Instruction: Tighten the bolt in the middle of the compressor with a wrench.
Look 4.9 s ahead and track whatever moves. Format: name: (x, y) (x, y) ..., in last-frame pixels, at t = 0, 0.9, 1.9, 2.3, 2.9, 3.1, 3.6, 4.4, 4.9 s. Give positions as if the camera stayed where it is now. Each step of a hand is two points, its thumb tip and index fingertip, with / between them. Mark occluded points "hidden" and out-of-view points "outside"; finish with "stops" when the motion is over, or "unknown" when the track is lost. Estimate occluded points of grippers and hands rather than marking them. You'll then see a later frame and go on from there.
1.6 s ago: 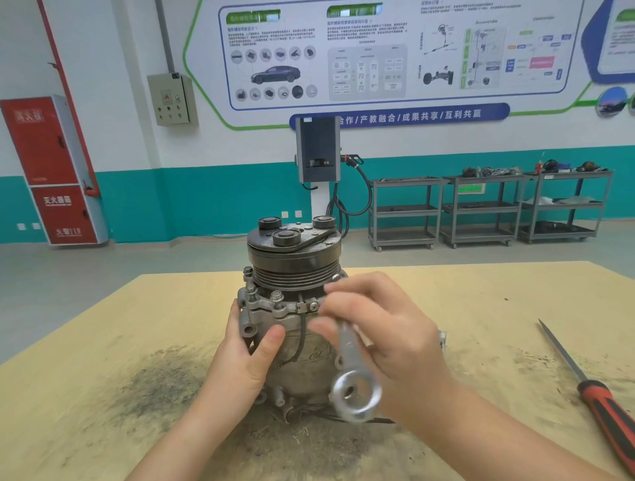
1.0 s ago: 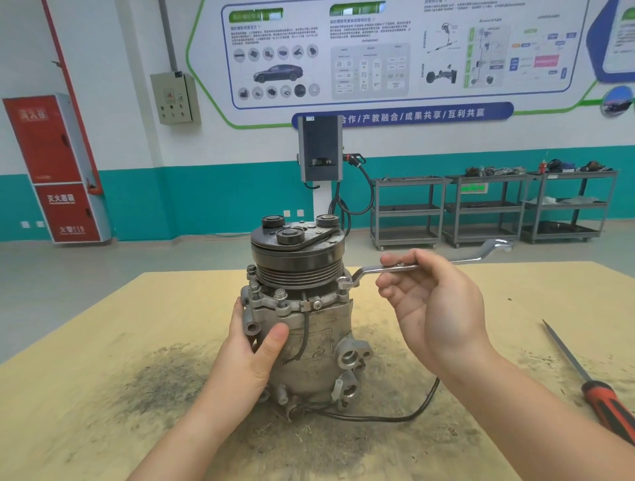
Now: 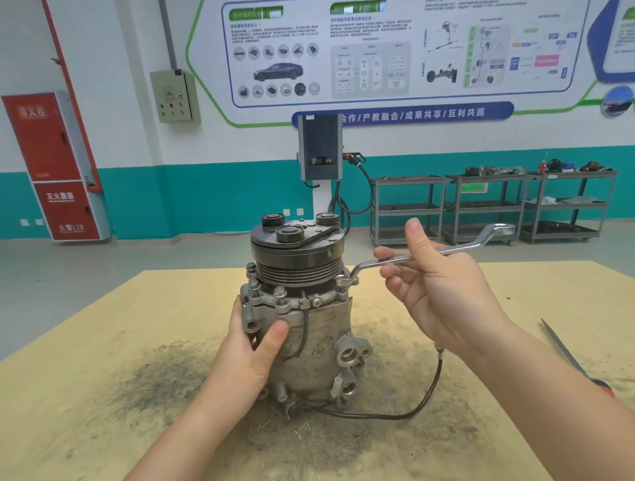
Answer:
silver offset ring wrench: (427, 255) (430, 245) (450, 259) (418, 266) (446, 252) (429, 254) (404, 322) (431, 264) (444, 245)
left hand: (285, 327)/(267, 285) (284, 328)/(263, 283) (282, 329)/(266, 284) (281, 328)/(265, 283) (284, 325)/(266, 282) (285, 327)/(265, 281) (286, 326)/(267, 285) (276, 337)/(239, 275) (276, 339)/(239, 277)
right hand: (410, 219)/(391, 232) (427, 231)/(418, 234) (432, 243)/(409, 249) (417, 256)/(412, 260) (421, 240)/(398, 249) (415, 244)/(399, 252) (359, 293)/(345, 299) (418, 247)/(417, 245) (415, 229)/(396, 238)

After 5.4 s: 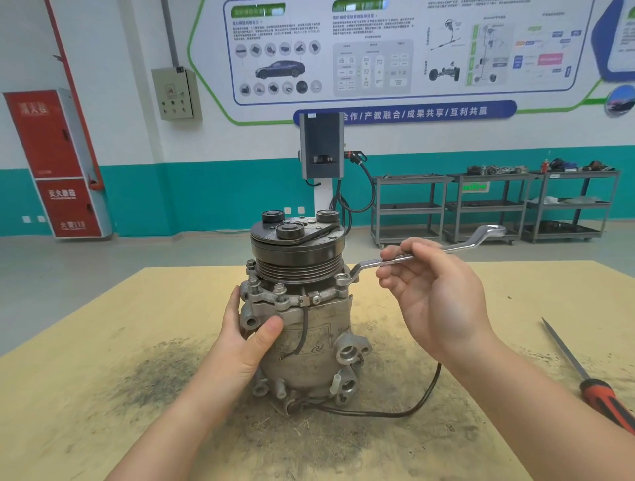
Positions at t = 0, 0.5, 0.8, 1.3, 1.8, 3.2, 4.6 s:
silver offset ring wrench: (422, 255) (277, 321) (425, 230) (419, 253) (355, 301) (420, 255) (433, 257)
left hand: (272, 336)/(238, 272) (285, 330)/(264, 286) (261, 318)/(243, 269) (263, 312)/(247, 273) (262, 318)/(256, 274) (265, 299)/(284, 297) (313, 329)/(289, 300)
right hand: (411, 244)/(401, 247) (277, 291)/(286, 297) (401, 215)/(402, 202) (413, 242)/(416, 234) (324, 280)/(318, 277) (410, 246)/(404, 236) (422, 241)/(409, 247)

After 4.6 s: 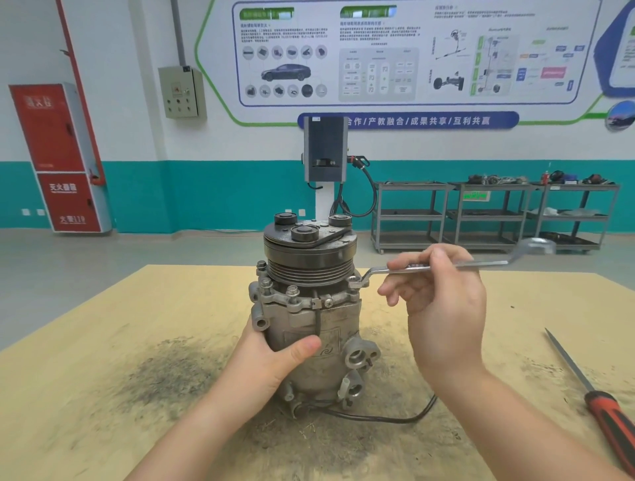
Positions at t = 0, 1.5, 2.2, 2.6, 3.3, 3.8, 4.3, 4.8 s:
silver offset ring wrench: (446, 265) (460, 256) (362, 325) (456, 249) (376, 327) (439, 257) (352, 341) (440, 260)
left hand: (323, 333)/(297, 302) (314, 338)/(298, 306) (321, 340)/(299, 312) (313, 341)/(302, 306) (319, 337)/(301, 307) (317, 335)/(302, 308) (321, 335)/(299, 308) (315, 339)/(299, 303)
right hand: (436, 248)/(423, 254) (430, 241)/(436, 236) (343, 295)/(336, 299) (432, 237)/(433, 234) (354, 293)/(340, 294) (420, 244)/(419, 250) (330, 305)/(329, 309) (423, 251)/(421, 249)

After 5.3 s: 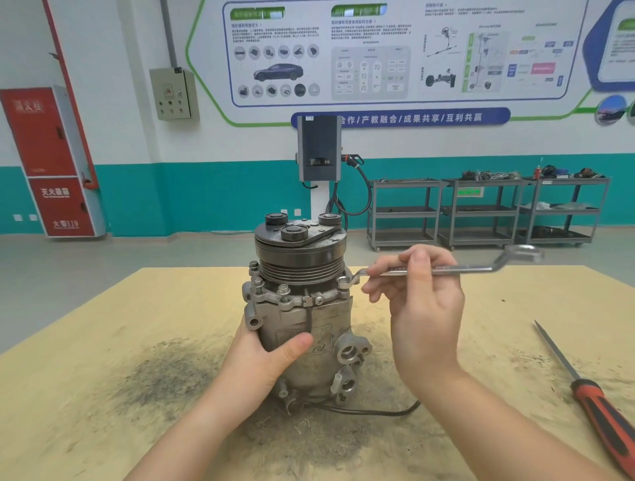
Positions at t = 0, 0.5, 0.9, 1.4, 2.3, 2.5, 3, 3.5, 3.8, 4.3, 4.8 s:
silver offset ring wrench: (437, 270) (436, 249) (412, 253) (323, 306) (399, 308) (360, 294) (422, 258) (395, 292) (428, 254) (338, 335) (421, 257)
left hand: (309, 337)/(288, 297) (309, 331)/(291, 303) (296, 318)/(237, 270) (292, 332)/(249, 262) (279, 311)/(239, 270) (281, 311)/(239, 269) (276, 317)/(238, 272) (277, 318)/(238, 274) (298, 343)/(243, 267) (304, 341)/(249, 266) (304, 337)/(241, 266)
right hand: (418, 248)/(403, 256) (406, 242)/(413, 226) (398, 242)/(405, 230) (314, 283)/(308, 285) (359, 278)/(347, 279) (338, 279)/(329, 274) (410, 252)/(409, 241) (355, 268)/(342, 269) (414, 245)/(410, 240) (318, 303)/(324, 304) (405, 252)/(405, 241)

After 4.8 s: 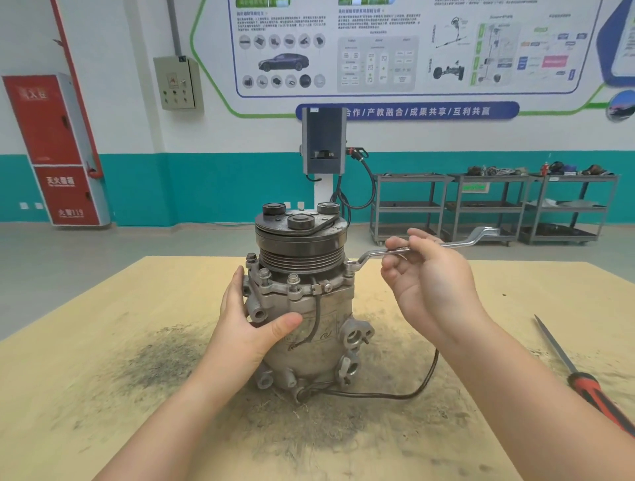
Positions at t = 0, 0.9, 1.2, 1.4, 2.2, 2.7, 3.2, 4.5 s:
silver offset ring wrench: (422, 248) (430, 234) (409, 247) (397, 243) (292, 305) (427, 237) (395, 264) (447, 246)
left hand: (304, 323)/(243, 254) (301, 324)/(249, 251) (302, 325)/(244, 253) (300, 324)/(244, 252) (299, 322)/(257, 268) (302, 318)/(245, 252) stops
right hand: (406, 243)/(406, 232) (402, 226)/(418, 201) (387, 241)/(399, 221) (401, 224)/(395, 225) (282, 283)/(298, 290) (421, 230)/(424, 220) (393, 253)/(397, 243) (414, 220)/(398, 238)

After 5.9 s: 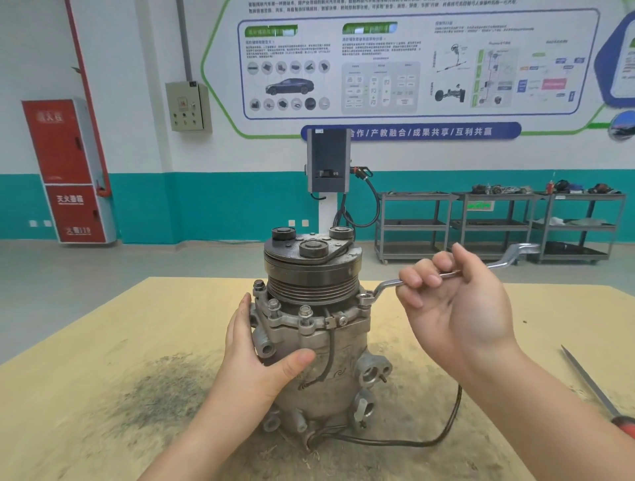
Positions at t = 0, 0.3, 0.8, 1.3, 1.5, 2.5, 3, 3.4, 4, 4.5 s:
silver offset ring wrench: (446, 275) (456, 289) (387, 333) (451, 277) (456, 276) (478, 306) (449, 285) (418, 316) (437, 273) (465, 290)
right hand: (450, 248)/(447, 272) (460, 258)/(450, 282) (353, 316)/(344, 323) (439, 253)/(451, 278) (445, 250)/(458, 278) (434, 260)/(420, 308) (441, 247)/(457, 285) (412, 270)/(426, 305) (431, 247)/(433, 259) (465, 260)/(458, 264)

